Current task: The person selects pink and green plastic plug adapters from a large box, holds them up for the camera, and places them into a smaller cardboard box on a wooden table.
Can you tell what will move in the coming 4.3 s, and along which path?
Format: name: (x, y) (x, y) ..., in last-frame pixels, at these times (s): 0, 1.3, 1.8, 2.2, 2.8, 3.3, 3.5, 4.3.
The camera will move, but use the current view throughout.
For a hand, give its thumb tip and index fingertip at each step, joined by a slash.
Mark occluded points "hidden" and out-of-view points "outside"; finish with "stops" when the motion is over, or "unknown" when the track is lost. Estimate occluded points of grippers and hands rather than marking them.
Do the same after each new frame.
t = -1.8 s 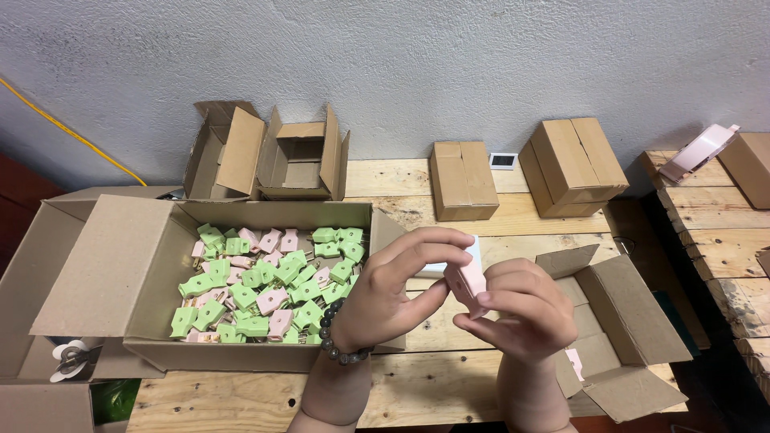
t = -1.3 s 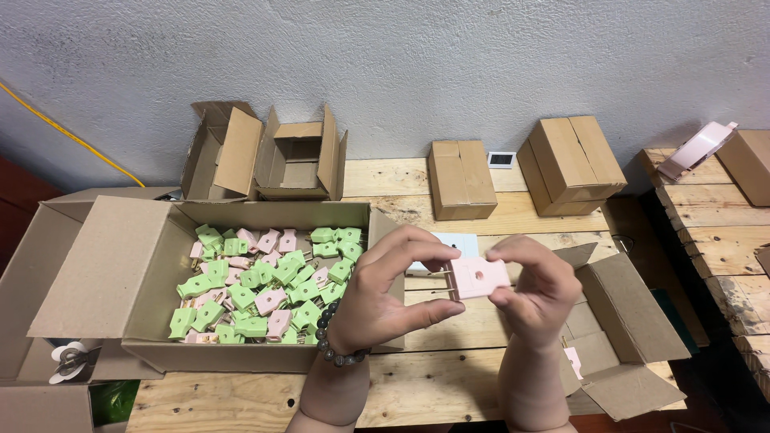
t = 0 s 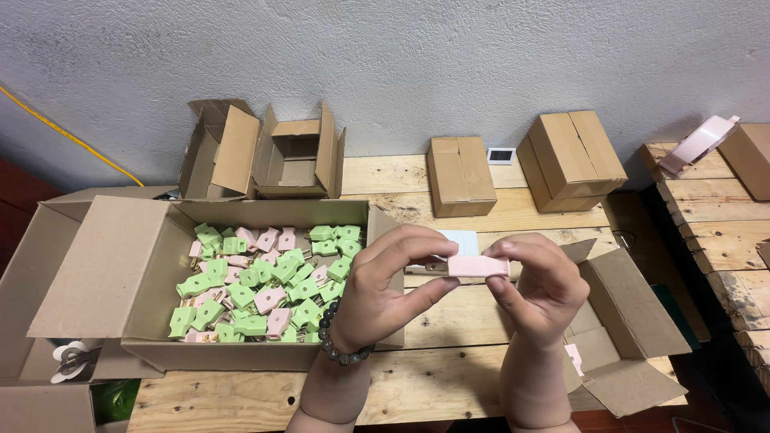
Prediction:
pink plug adapter: (476, 267) (473, 260) (471, 271) (476, 289) (453, 278) (459, 283) (459, 263) (471, 268)
left hand: (452, 277)/(451, 246) (457, 275)/(457, 229) (464, 280)/(466, 242) (471, 303)/(473, 262) (457, 302)/(448, 255) (465, 291)/(466, 253) (459, 280)/(469, 237) (460, 285)/(460, 238)
right hand: (483, 275)/(497, 249) (488, 276)/(500, 243) (471, 300)/(486, 267) (465, 310)/(484, 276) (469, 281)/(480, 254) (457, 275)/(454, 249) (471, 275)/(475, 232) (483, 297)/(494, 248)

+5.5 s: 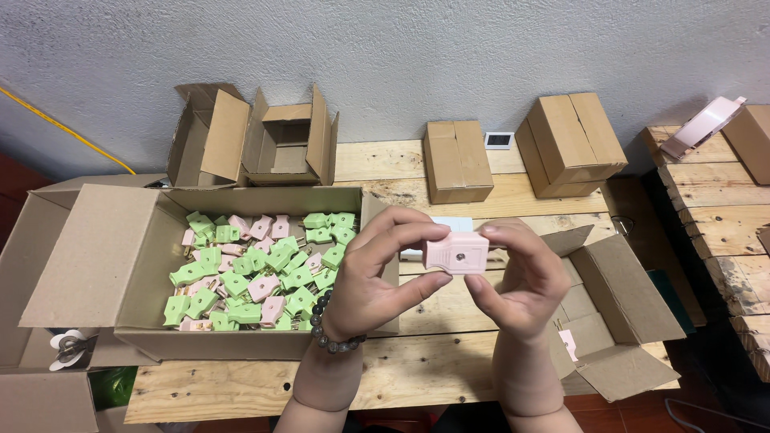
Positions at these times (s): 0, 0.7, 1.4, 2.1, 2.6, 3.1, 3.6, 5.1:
pink plug adapter: (457, 254) (463, 253) (473, 255) (449, 250) (457, 242) (432, 257) hidden (442, 217)
left hand: (446, 275)/(442, 229) (465, 265)/(465, 238) (462, 277)/(450, 230) (457, 276)/(446, 244) (459, 269)/(443, 230) (435, 272)/(441, 241) (415, 225)/(420, 217) (443, 218)/(451, 215)
right hand: (461, 274)/(483, 232) (471, 287)/(460, 218) (504, 252)/(439, 225) (491, 249)/(482, 236) (480, 247)/(492, 238) (452, 265)/(474, 241) (457, 238)/(477, 214) (452, 239)/(462, 218)

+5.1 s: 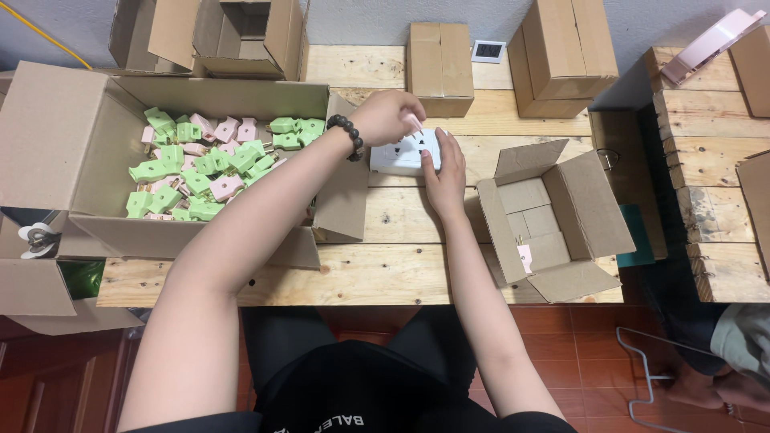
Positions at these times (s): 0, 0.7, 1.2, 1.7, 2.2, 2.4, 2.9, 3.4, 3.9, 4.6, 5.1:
pink plug adapter: (411, 124) hidden hidden hidden (557, 156) (560, 236) (536, 259) stops
pink plug adapter: (247, 130) (247, 130) (247, 130) (247, 130) (247, 130) (247, 130) (247, 130) (247, 130) hidden hidden (380, 160)
left hand: (412, 125)/(421, 123) (431, 130)/(437, 127) (421, 145)/(425, 137) (421, 154)/(421, 134) (545, 176)/(549, 156) (543, 231)/(561, 230) (525, 235)/(536, 246) (430, 154)/(447, 147) (267, 131)/(247, 129) (259, 128)/(248, 112) (370, 171)/(368, 145)
right hand: (423, 152)/(435, 131) (430, 152)/(437, 131) (437, 148)/(438, 129) (435, 153)/(437, 132) (436, 150)/(439, 131) (434, 149)/(436, 131) (436, 151)/(439, 132) (434, 151)/(439, 130) (436, 152)/(440, 131) (433, 153)/(437, 134) (391, 189)/(431, 119)

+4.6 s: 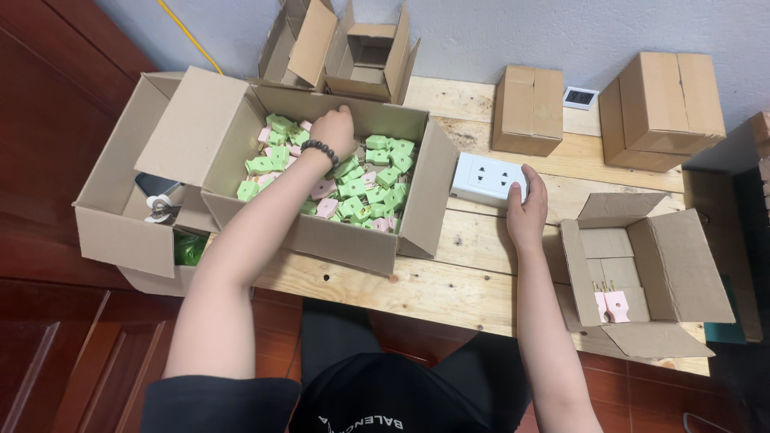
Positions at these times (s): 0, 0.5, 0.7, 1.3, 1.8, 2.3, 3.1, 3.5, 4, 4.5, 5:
pink plug adapter: hidden (508, 181) (530, 196) (524, 181) (509, 173) (502, 166) (498, 154) (497, 171) (498, 169) (488, 179) (504, 165)
left hand: (353, 141)/(345, 126) (483, 189)/(492, 165) (504, 198)/(513, 170) (497, 181)/(507, 144) (493, 160)/(510, 135) (501, 171)/(510, 128) (496, 155)/(503, 117) (495, 188)/(492, 116) (500, 174)/(504, 134) (497, 185)/(496, 140) (492, 170)/(494, 129)
right hand: (512, 186)/(519, 168) (490, 210)/(544, 150) (512, 223)/(550, 179) (514, 204)/(544, 164) (500, 196)/(527, 164) (502, 187)/(528, 152) (509, 177)/(529, 139) (512, 189)/(520, 161) (495, 192)/(511, 163) (491, 171)/(497, 144) (513, 170)/(524, 146)

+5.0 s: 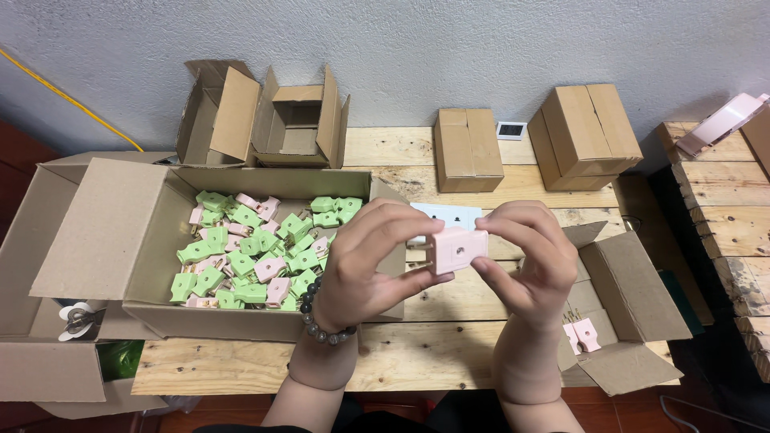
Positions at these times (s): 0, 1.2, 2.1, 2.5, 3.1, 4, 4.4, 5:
pink plug adapter: (458, 249) (449, 252) (462, 253) (461, 241) (452, 253) (461, 247) (475, 258) (458, 254)
left hand: (448, 267)/(442, 228) (446, 269)/(444, 225) (448, 275)/(442, 235) (440, 252)/(449, 229) (435, 245)/(456, 221) (458, 273)/(454, 227) (465, 270)/(466, 233) (446, 269)/(446, 227)
right hand: (469, 253)/(475, 224) (472, 270)/(467, 235) (464, 284)/(480, 232) (461, 256)/(488, 226) (436, 274)/(461, 249) (469, 269)/(474, 214) (471, 275)/(460, 217) (480, 279)/(485, 237)

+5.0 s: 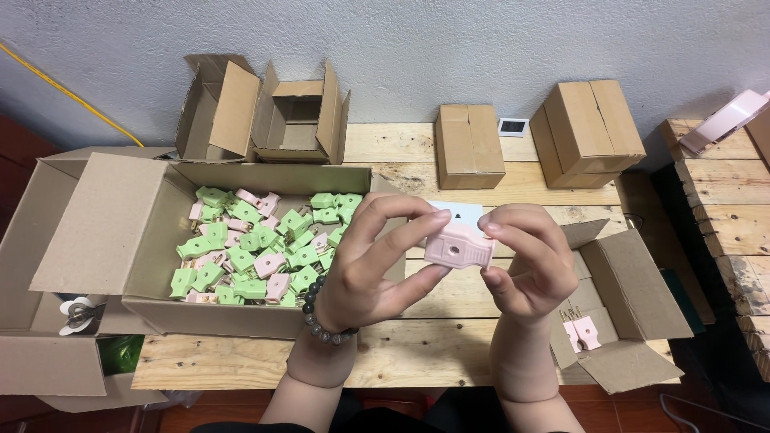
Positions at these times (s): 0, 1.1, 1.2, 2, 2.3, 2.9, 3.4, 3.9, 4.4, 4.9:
pink plug adapter: (458, 248) (448, 260) (451, 261) (463, 239) (453, 237) (458, 243) (454, 252) (462, 245) (445, 239) (454, 258)
left hand: (446, 262)/(447, 220) (454, 274)/(455, 250) (458, 275)/(459, 252) (436, 247)/(445, 227) (434, 251)/(437, 243) (433, 255)/(445, 237) (444, 272)/(439, 244) (448, 269)/(452, 251) (451, 264)/(446, 204) (462, 266)/(451, 231)
right hand: (481, 273)/(486, 231) (455, 254)/(442, 217) (448, 254)/(436, 216) (479, 258)/(484, 224) (471, 260)/(474, 236) (470, 259)/(484, 236) (460, 242)/(464, 217) (465, 240)/(472, 215) (458, 254)/(471, 226) (439, 262)/(440, 224)

